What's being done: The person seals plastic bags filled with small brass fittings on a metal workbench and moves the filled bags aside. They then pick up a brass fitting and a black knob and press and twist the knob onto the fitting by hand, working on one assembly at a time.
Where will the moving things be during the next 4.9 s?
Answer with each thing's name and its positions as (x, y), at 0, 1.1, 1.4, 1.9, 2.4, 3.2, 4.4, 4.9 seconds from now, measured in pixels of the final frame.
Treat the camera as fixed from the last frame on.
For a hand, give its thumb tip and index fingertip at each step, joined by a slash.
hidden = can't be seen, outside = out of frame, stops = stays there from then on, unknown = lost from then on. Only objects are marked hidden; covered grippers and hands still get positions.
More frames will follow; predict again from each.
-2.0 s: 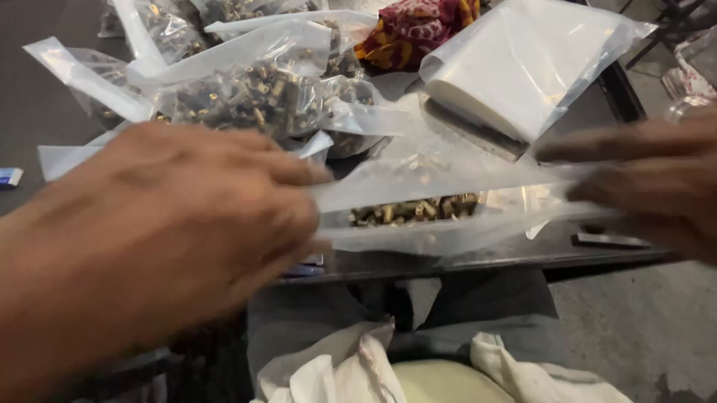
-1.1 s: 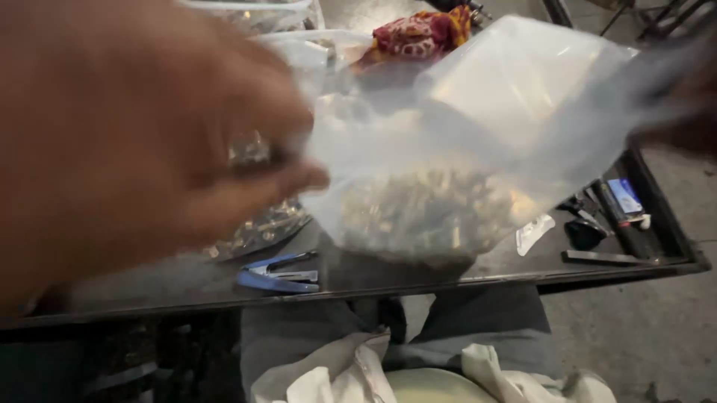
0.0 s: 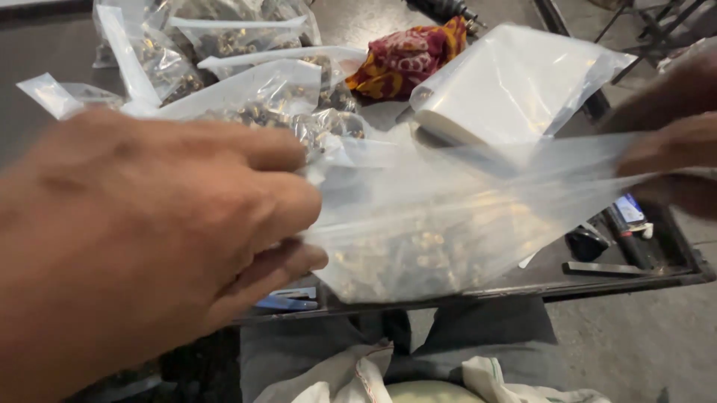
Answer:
clear bag of brass fittings: (431, 229) (434, 217) (430, 228) (421, 227) (421, 231) (423, 252) (424, 255) (440, 256)
left hand: (309, 259)/(258, 242) (300, 225)/(309, 215) (302, 211)/(323, 210) (309, 211)/(297, 206) (348, 280)/(352, 232) (335, 270)/(334, 247) (327, 246)/(323, 229) (372, 284)/(373, 250)
right hand: (587, 215)/(568, 199) (629, 181)/(584, 190) (584, 214)/(553, 198) (544, 184)/(538, 170) (533, 249)/(506, 212) (531, 248)/(527, 238) (485, 222)/(479, 204) (494, 220)/(482, 208)

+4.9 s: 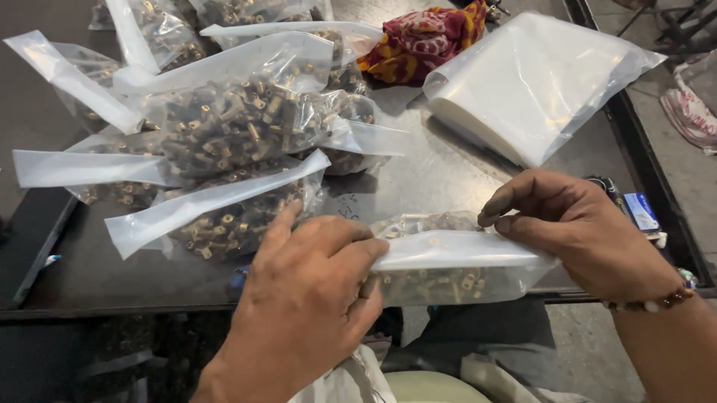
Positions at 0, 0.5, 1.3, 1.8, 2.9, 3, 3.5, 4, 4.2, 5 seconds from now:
clear bag of brass fittings: (448, 260) (443, 264) (379, 266) (379, 264) (383, 261) (385, 258) (397, 257) (426, 253) (430, 253) (455, 257)
blue stapler: (240, 279) (240, 279) (240, 279) (282, 281) (312, 332) (340, 332) hidden hidden hidden hidden
left hand: (376, 285)/(379, 249) (382, 296)/(375, 288) (281, 300)/(268, 262) (304, 290)/(301, 243) (339, 332)/(318, 252) (351, 342)/(344, 254) (348, 301)/(347, 295) (395, 303)/(404, 276) (396, 297)/(403, 288) (455, 298)/(458, 292)
right hand: (505, 224)/(493, 211) (514, 259)/(497, 239) (423, 300)/(401, 269) (426, 289)/(405, 265) (416, 274)/(401, 254) (417, 279)/(401, 256) (424, 292)/(415, 268) (458, 293)/(449, 269) (459, 297)/(460, 268) (522, 296)/(526, 261)

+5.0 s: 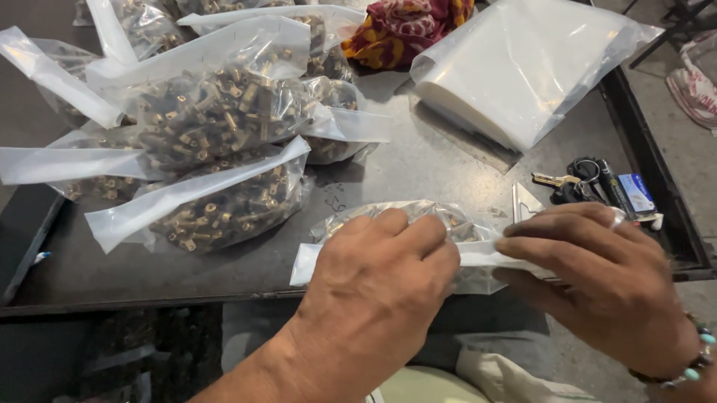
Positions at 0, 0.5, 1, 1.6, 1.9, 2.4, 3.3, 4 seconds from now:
clear bag of brass fittings: (437, 241) (380, 242) (410, 238) (415, 253) (416, 255) (436, 206) stops
blue stapler: hidden hidden (512, 294) (333, 274) (269, 267) stops
left hand: (433, 280)/(436, 274) (473, 282)/(475, 271) (496, 320)/(492, 263) (304, 288)/(296, 234) (353, 294)/(331, 221) (400, 219)/(361, 162) (430, 227)/(427, 166) (441, 220)/(435, 160)
right hand: (506, 278)/(509, 242) (530, 270)/(537, 241) (529, 297)/(545, 233) (472, 303)/(491, 225) (455, 312)/(458, 204) (552, 213)/(590, 169) (430, 220)/(440, 145) (451, 191)/(444, 138)

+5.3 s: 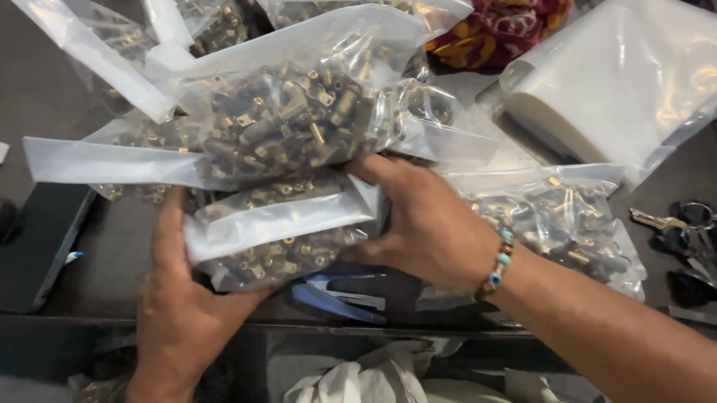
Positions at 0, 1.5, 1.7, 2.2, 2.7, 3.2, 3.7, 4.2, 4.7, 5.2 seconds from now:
clear bag of brass fittings: (286, 229) (560, 206) (547, 217) (525, 212) (525, 212) (525, 212) (525, 212) (525, 212) (525, 212) (557, 234)
left hand: (280, 276)/(173, 181) (584, 208)/(570, 109) (573, 227)/(572, 125) (547, 273)/(552, 188) (525, 273)/(533, 202) (515, 282)/(517, 207) (526, 298)/(521, 213) (539, 309)/(511, 208) (535, 307)/(512, 207) (507, 296)/(463, 240)
right hand: (352, 253)/(346, 173) (574, 150)/(563, 87) (565, 172)/(564, 100) (570, 151)/(562, 112) (554, 162)/(549, 128) (547, 166)/(551, 127) (556, 170)/(556, 130) (547, 168)/(550, 129) (540, 167)/(545, 128) (646, 213)/(675, 160)

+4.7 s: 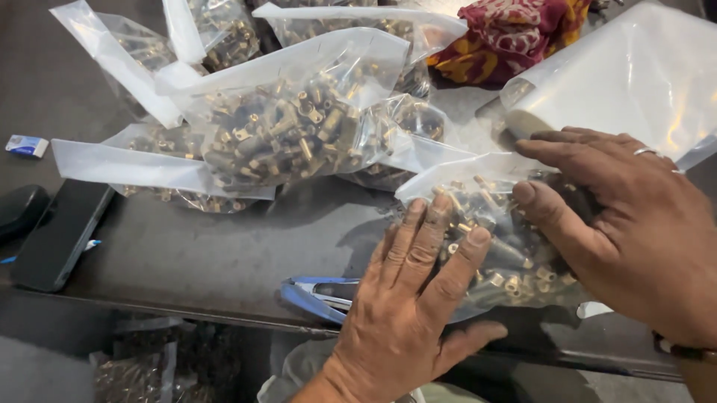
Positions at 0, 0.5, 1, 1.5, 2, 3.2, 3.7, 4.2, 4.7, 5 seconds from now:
clear bag of brass fittings: (499, 235) (538, 256) (555, 264) (400, 199) (154, 97) outside outside stops
clear bag of brass fittings: (213, 31) (213, 31) (213, 31) (213, 31) (213, 31) (213, 31) (253, 16) (122, 61) (132, 71) (132, 69)
left hand: (502, 335)/(479, 233) (476, 321)/(438, 259) (526, 275)/(445, 243) unknown
right hand: (517, 190)/(528, 149) (635, 238)/(670, 184) (642, 270)/(627, 266) unknown

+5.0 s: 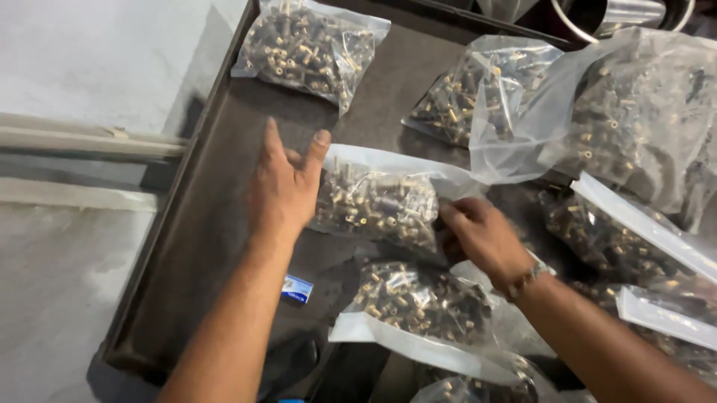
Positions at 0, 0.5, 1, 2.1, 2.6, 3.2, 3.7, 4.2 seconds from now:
clear bag of brass fittings: (381, 201) (364, 182) (394, 174) outside outside outside outside hidden
clear bag of brass fittings: (423, 313) (423, 313) (423, 313) (423, 313) (410, 255) (401, 222) (403, 238) (279, 24)
left hand: (334, 147)/(276, 125) (352, 168)/(305, 128) (367, 173)/(322, 176) (236, 79)/(212, 35) (371, 266)/(381, 214) (354, 215)/(327, 203) (372, 233)/(345, 213) (203, 1)/(186, 37)
right hand: (441, 209)/(438, 223) (362, 228)/(368, 158) (424, 189)/(440, 181) (389, 171)/(379, 138) (449, 300)/(450, 232) (452, 240)/(459, 228) (430, 264)/(435, 248) (327, 39)/(342, 51)

